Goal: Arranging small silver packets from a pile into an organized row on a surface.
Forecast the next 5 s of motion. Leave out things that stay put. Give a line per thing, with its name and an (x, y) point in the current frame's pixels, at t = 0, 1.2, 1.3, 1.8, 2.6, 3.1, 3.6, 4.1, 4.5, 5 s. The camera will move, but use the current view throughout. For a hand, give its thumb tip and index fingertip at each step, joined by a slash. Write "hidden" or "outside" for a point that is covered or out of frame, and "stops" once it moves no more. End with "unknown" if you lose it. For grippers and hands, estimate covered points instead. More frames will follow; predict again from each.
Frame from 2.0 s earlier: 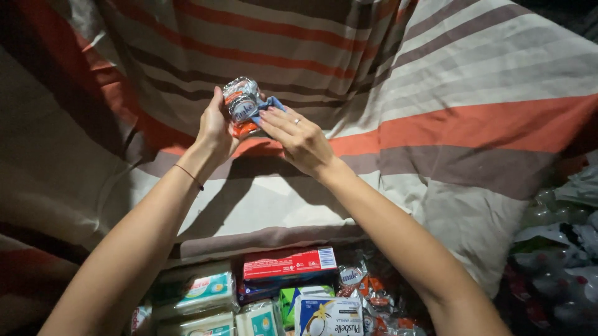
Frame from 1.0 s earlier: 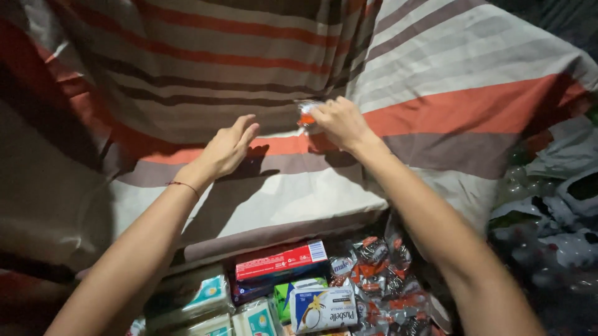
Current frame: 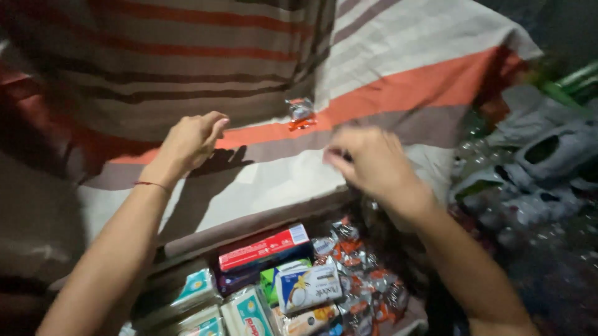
silver and orange scourer packet: hidden (369, 219) (347, 213) (214, 115) (213, 129) (216, 141) (205, 122) (210, 133) (213, 136) (204, 125)
blue cleaning cloth: hidden (399, 231) (388, 212) (254, 134) (232, 94) (205, 130) (212, 109) (207, 124) (202, 126) (208, 118)
left hand: (223, 122)/(226, 119) (228, 126)/(214, 139) (233, 127)/(219, 139) (195, 84)/(227, 96) (235, 129)/(226, 126) (241, 145)/(235, 116) (234, 134)/(223, 121) (237, 146)/(232, 127) (236, 149)/(237, 126) (191, 101)/(212, 102)
right hand: (330, 158)/(330, 153) (374, 216)/(379, 211) (358, 204)/(360, 199) (222, 98)/(223, 98) (247, 109)/(227, 94) (224, 137)/(195, 126) (237, 124)/(210, 99) (228, 136)/(201, 113) (224, 132)/(194, 116) (223, 135)/(198, 111)

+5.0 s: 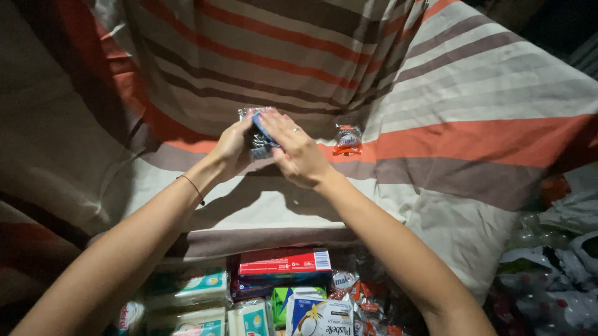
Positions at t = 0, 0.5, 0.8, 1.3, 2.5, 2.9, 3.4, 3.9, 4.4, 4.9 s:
silver and orange scourer packet: (258, 133) (253, 122) (249, 115) (240, 110) (261, 122) (266, 111) (259, 102) (240, 106) stops
blue cleaning cloth: (263, 128) (245, 134) (254, 140) (245, 137) (271, 125) (291, 115) (287, 124) (291, 113) (251, 132) (251, 133)
left hand: (253, 110)/(271, 114) (234, 98)/(269, 99) (226, 89)/(271, 97) (215, 90)/(263, 93) (240, 98)/(275, 109) (275, 129)/(268, 104) (274, 113)/(263, 102) (258, 106)/(250, 103) (231, 99)/(257, 100) (232, 100)/(256, 98)
right hand: (273, 147)/(257, 119) (253, 155)/(239, 143) (254, 154)/(240, 149) (257, 146)/(247, 138) (271, 138)/(272, 108) (286, 126)/(284, 123) (280, 135)/(283, 133) (291, 120)/(291, 105) (264, 149)/(245, 135) (259, 150)/(246, 139)

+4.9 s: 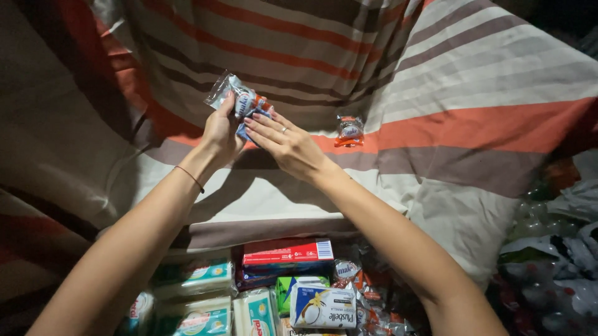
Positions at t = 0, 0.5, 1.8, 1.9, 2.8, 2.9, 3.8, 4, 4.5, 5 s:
silver and orange scourer packet: (239, 101) (241, 106) (262, 145) (261, 145) (239, 118) (248, 121) (351, 135) (353, 136) stops
blue cleaning cloth: (250, 126) (257, 106) (263, 129) (263, 124) (261, 139) hidden hidden hidden (368, 178) (391, 248)
left hand: (231, 94)/(256, 91) (240, 99)/(254, 95) (256, 98)/(287, 120) (254, 106)/(275, 120) (209, 95)/(236, 91) (219, 96)/(245, 96) (258, 110)/(263, 118) (261, 114)/(267, 121) (267, 129)/(272, 130) (266, 130)/(269, 136)
right hand: (260, 143)/(246, 132) (265, 128)/(257, 108) (259, 151)/(259, 111) (251, 147)/(262, 106) (263, 144)/(258, 123) (253, 162)/(253, 127) (353, 157)/(352, 151) (355, 163)/(354, 158) (380, 198)/(370, 174) (363, 277)/(386, 252)

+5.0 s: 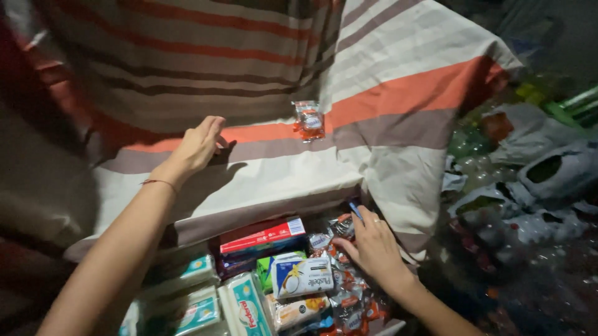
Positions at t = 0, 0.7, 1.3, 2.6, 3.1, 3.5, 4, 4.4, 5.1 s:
silver and orange scourer packet: (343, 226) (342, 222) (286, 138) (223, 123) (210, 121) (214, 129) (204, 111) (205, 110) (215, 137)
blue cleaning cloth: (356, 211) (350, 220) (308, 144) (245, 112) (247, 88) (206, 114) (194, 125) (196, 120) (212, 121)
left hand: (221, 120)/(226, 126) (222, 120)/(227, 130) (219, 102)/(247, 122) (247, 133)/(234, 110) (231, 115)/(222, 111) (191, 95)/(221, 94) (155, 90)/(215, 88) (151, 87)/(219, 88) (189, 94)/(234, 108)
right hand: (335, 241)/(352, 215) (342, 228)/(344, 218) (296, 133)/(290, 130) (237, 104)/(237, 112) (249, 98)/(243, 79) (222, 126)/(204, 114) (201, 150)/(185, 122) (198, 152)/(187, 112) (214, 126)/(202, 104)

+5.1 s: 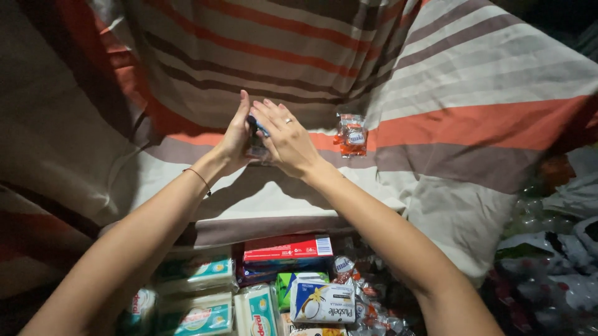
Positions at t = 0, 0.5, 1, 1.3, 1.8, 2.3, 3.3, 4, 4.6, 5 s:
silver and orange scourer packet: (258, 143) (260, 125) (253, 119) (249, 112) (238, 107) (243, 109) (258, 98) (241, 102) (240, 105) (247, 110)
blue cleaning cloth: (257, 126) (280, 103) (245, 126) (241, 130) (243, 130) (252, 120) (287, 115) (257, 108) (255, 111) (271, 99)
left hand: (241, 97)/(281, 115) (265, 102)/(270, 110) (234, 98)/(260, 94) (226, 95)/(256, 90) (217, 93)/(246, 86) (216, 89)/(250, 94) (264, 102)/(258, 96) (243, 91)/(258, 98) (223, 91)/(249, 94) (229, 91)/(248, 92)
right hand: (259, 132)/(251, 108) (282, 115)/(281, 93) (253, 144)/(237, 122) (253, 150)/(235, 143) (260, 144)/(244, 130) (263, 131)/(253, 109) (281, 116)/(279, 108) (270, 123)/(257, 111) (260, 133)/(249, 120) (283, 117)/(271, 97)

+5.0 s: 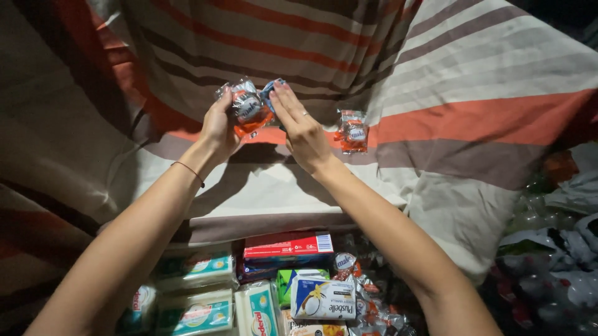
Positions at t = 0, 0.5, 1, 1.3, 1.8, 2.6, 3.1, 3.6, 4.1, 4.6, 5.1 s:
silver and orange scourer packet: (247, 107) (260, 138) (261, 137) (262, 135) (256, 127) (272, 148) (357, 152) (362, 145) (365, 152) stops
blue cleaning cloth: (270, 96) (250, 116) (257, 111) (261, 107) (275, 125) (297, 153) (383, 148) (384, 145) hidden hidden hidden
left hand: (228, 89)/(247, 89) (218, 88)/(278, 105) (226, 83)/(278, 105) (251, 95)/(274, 114) (231, 96)/(247, 95) (251, 92)/(272, 114) (236, 93)/(259, 110) (240, 94)/(261, 113) (279, 138)/(280, 128) (274, 147)/(260, 151) (278, 150)/(266, 152)
right hand: (283, 114)/(271, 94) (258, 143)/(241, 125) (268, 136)/(251, 112) (275, 131)/(260, 106) (253, 154)/(253, 119) (272, 127)/(271, 105) (356, 132)/(353, 130) (359, 124)/(359, 115) (386, 226)/(387, 216) (366, 270)/(367, 260) (349, 251)/(361, 252)

